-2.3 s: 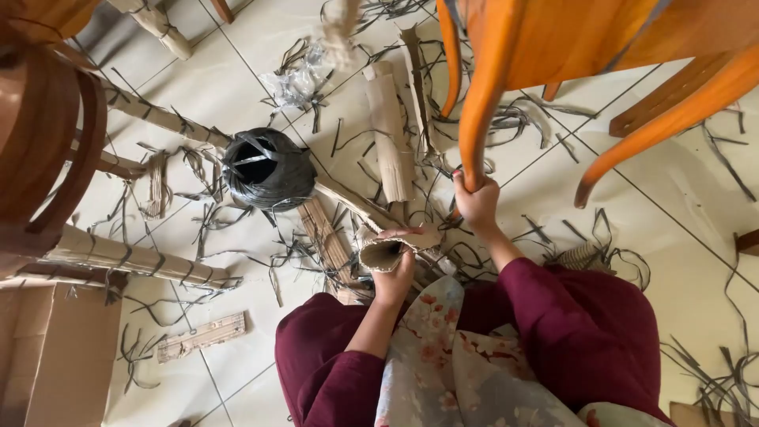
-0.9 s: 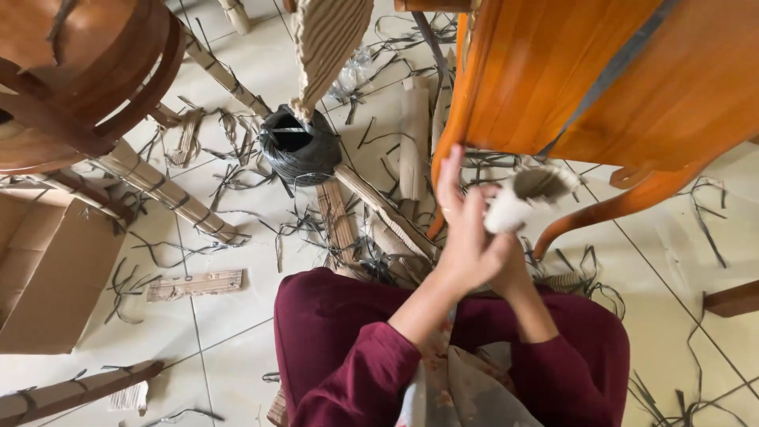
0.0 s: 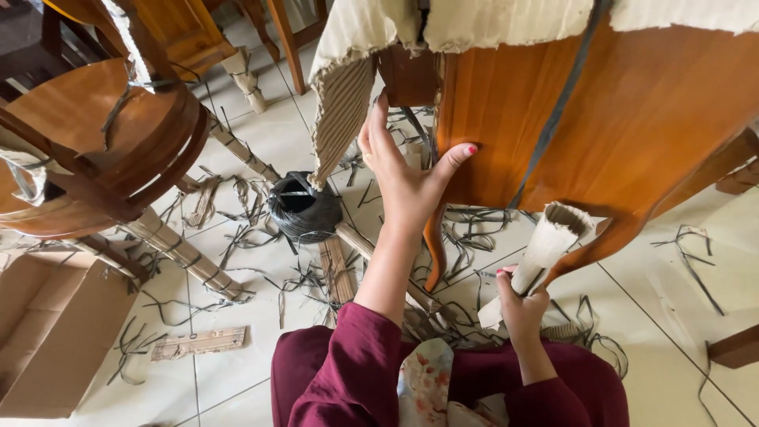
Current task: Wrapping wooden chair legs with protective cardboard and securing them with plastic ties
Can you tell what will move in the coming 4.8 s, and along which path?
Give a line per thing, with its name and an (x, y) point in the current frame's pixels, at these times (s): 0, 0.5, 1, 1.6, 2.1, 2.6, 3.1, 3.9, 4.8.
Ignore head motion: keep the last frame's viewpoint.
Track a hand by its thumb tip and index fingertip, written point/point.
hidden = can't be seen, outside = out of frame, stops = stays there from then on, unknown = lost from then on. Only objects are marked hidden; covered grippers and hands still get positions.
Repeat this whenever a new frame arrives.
orange wooden furniture with curved legs: (569, 119) (581, 115) (584, 121) (588, 124) (537, 141) (537, 141) (537, 141) (537, 141) (515, 150)
rolled corrugated cardboard sleeve: (536, 261) (613, 273) (620, 277) (619, 278) (556, 303) (463, 289) (454, 294) (437, 284) (434, 258)
left hand: (473, 148)/(386, 100) (477, 154)/(389, 106) (476, 155)/(411, 103) (485, 157)/(445, 102) (415, 288)/(405, 255) (451, 326)/(456, 296) (444, 307)/(452, 294) (439, 293)/(430, 279) (439, 275)/(433, 267)
right hand: (501, 277)/(504, 272) (573, 275)/(582, 259) (577, 281)/(587, 257) (567, 275)/(585, 264) (532, 278)/(554, 264) (433, 323)/(451, 294) (437, 311)/(442, 301) (443, 290)/(459, 284) (524, 255)/(534, 258)

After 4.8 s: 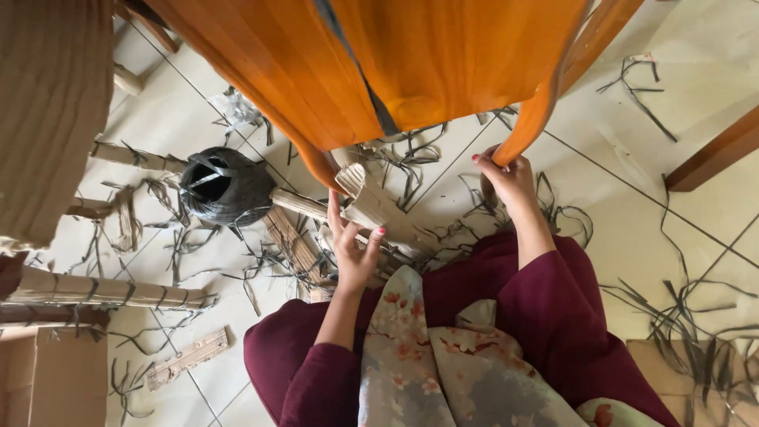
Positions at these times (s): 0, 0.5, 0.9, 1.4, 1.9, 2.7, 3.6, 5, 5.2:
orange wooden furniture with curved legs: (397, 53) (378, 59) (372, 66) (427, 93) (415, 78) stops
rolled corrugated cardboard sleeve: (374, 210) (387, 189) (375, 204) (367, 205) (369, 223) (365, 223) (375, 188) (337, 186) (344, 192)
left hand: (385, 226)/(376, 220) (382, 201)/(367, 202) (374, 206)/(363, 206) (367, 210)/(353, 208) (350, 237)/(358, 232) (322, 235)/(328, 230) (336, 214)/(333, 209) (314, 191)/(275, 180) (331, 165)/(288, 155)
right hand: (469, 161)/(481, 160) (472, 170)/(476, 179) (465, 191)/(471, 205) (465, 208)/(479, 206) (381, 298)/(393, 268) (408, 255)/(418, 236) (428, 232)/(435, 220) (352, 178)/(359, 164) (366, 173)/(374, 160)

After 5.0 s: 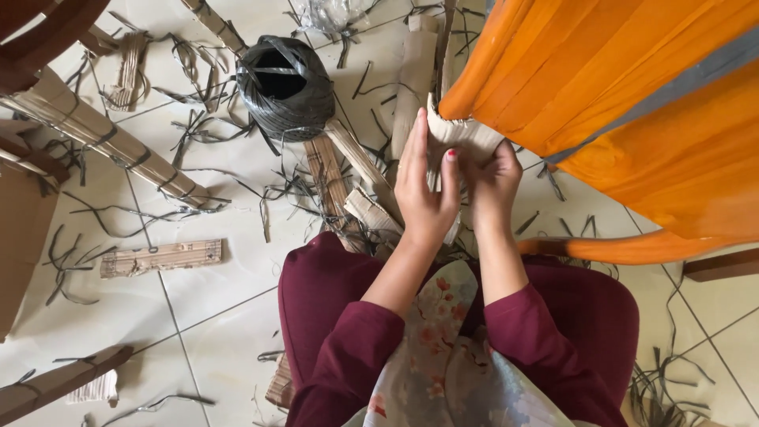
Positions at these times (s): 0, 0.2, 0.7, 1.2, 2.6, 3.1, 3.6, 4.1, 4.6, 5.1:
rolled corrugated cardboard sleeve: (457, 154) (448, 161) (438, 162) (435, 168) (419, 167) (419, 167) (423, 168) (415, 172) (419, 160) (420, 144)
gray plastic tie: hidden hidden hidden hidden (476, 131) (444, 103) (433, 106) (429, 127) (441, 155) (445, 145)
left hand: (448, 151)/(422, 116) (468, 130)/(438, 94) (456, 140)/(454, 96) (469, 138)/(457, 108) (438, 105)/(442, 117) (458, 108)/(443, 77) (449, 111)/(431, 77) (415, 121)/(425, 96) (444, 191)/(441, 186) (452, 162)/(448, 164)
right hand: (457, 151)/(471, 140) (468, 152)/(485, 143) (564, 183)/(552, 174) (457, 218)/(456, 214) (477, 136)/(470, 135) (434, 138)/(456, 151) (439, 140)/(450, 126) (422, 143)/(438, 130) (429, 139)/(446, 138) (477, 137)/(466, 161)

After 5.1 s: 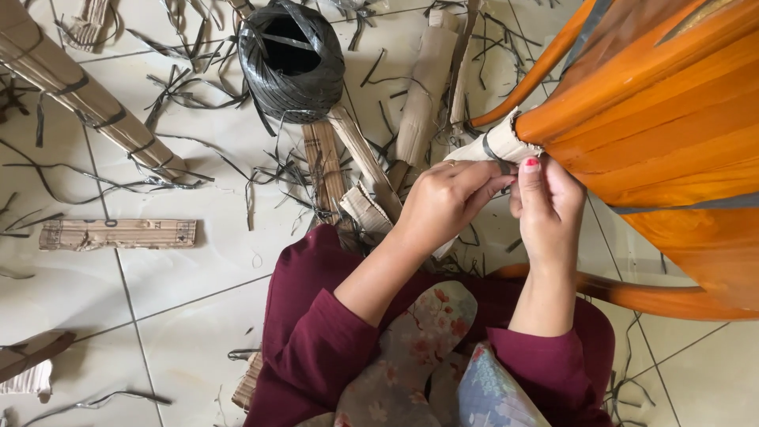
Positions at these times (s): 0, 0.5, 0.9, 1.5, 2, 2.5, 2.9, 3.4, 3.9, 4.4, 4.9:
gray plastic tie: (496, 157) (494, 158) (500, 169) (504, 193) (509, 202) (522, 211) (526, 194) (518, 192) (503, 178) (500, 177) (495, 186)
left hand: (505, 177)/(499, 178) (508, 186)/(512, 184) (506, 189)/(511, 192) (507, 185)/(512, 181) (504, 186)/(516, 188) (502, 197)/(515, 208) (492, 180)/(507, 189) (491, 174)/(510, 163) (496, 166)/(512, 166) (499, 177)/(507, 193) (501, 187)/(505, 191)
right hand: (531, 154)/(509, 176) (530, 129)/(534, 134) (527, 153)/(522, 151) (505, 210)/(494, 214) (511, 198)/(522, 169) (537, 204)/(528, 200) (568, 213)/(550, 213) (568, 236)/(563, 241) (493, 181)/(493, 181) (520, 195)/(541, 175) (523, 175)/(529, 166)

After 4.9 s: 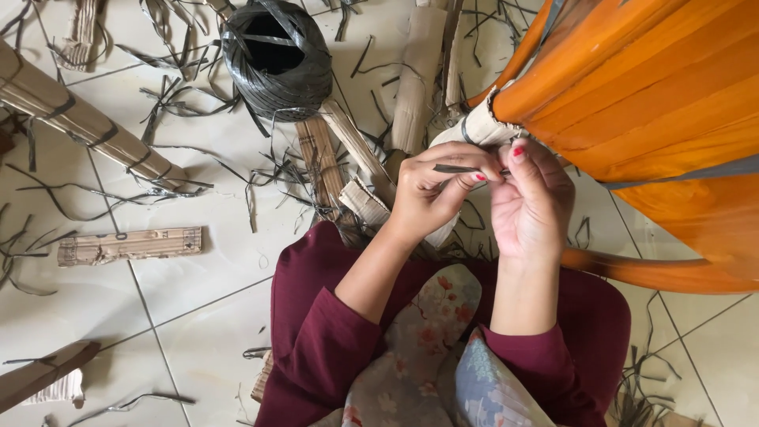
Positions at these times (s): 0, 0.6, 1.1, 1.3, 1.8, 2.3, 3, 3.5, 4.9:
gray plastic tie: (486, 168) (491, 169) (493, 168) (495, 167) (486, 156) (473, 155) (483, 146) (477, 150) (493, 154)
left hand: (490, 169)/(495, 173) (494, 167)/(499, 173) (495, 168)/(502, 173) (476, 159)/(488, 166) (470, 151)/(482, 160) (438, 136)/(458, 152) (429, 135)/(434, 133) (419, 127)/(434, 119) (471, 143)/(469, 141)
right hand: (517, 154)/(522, 144) (515, 159)/(525, 142) (527, 164)/(522, 170) (501, 190)/(499, 201) (528, 167)/(513, 177) (487, 182)/(474, 178) (593, 176)/(600, 174) (561, 233)/(532, 254) (521, 160)/(505, 169)

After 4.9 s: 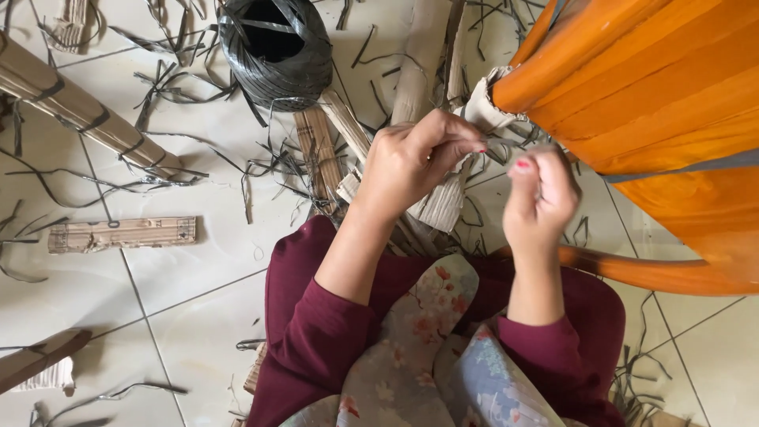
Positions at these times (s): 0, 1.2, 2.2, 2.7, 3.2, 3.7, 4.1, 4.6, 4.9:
gray plastic tie: (498, 149) (475, 145) (489, 133) (496, 130) (485, 138) stops
left hand: (477, 137)/(475, 135) (469, 145)/(464, 147) (472, 142)/(451, 126) (481, 154)/(460, 121) (472, 152)/(458, 145) (443, 129)/(437, 125) (452, 132)/(446, 108) (471, 146)/(462, 118) (381, 96)/(401, 118)
right hand: (526, 156)/(510, 166) (470, 149)/(474, 157) (488, 150)/(489, 139) (492, 152)/(488, 138) (480, 165)/(485, 147) (522, 161)/(533, 179) (536, 176)/(542, 187) (494, 214)/(497, 202) (490, 212)/(484, 203)

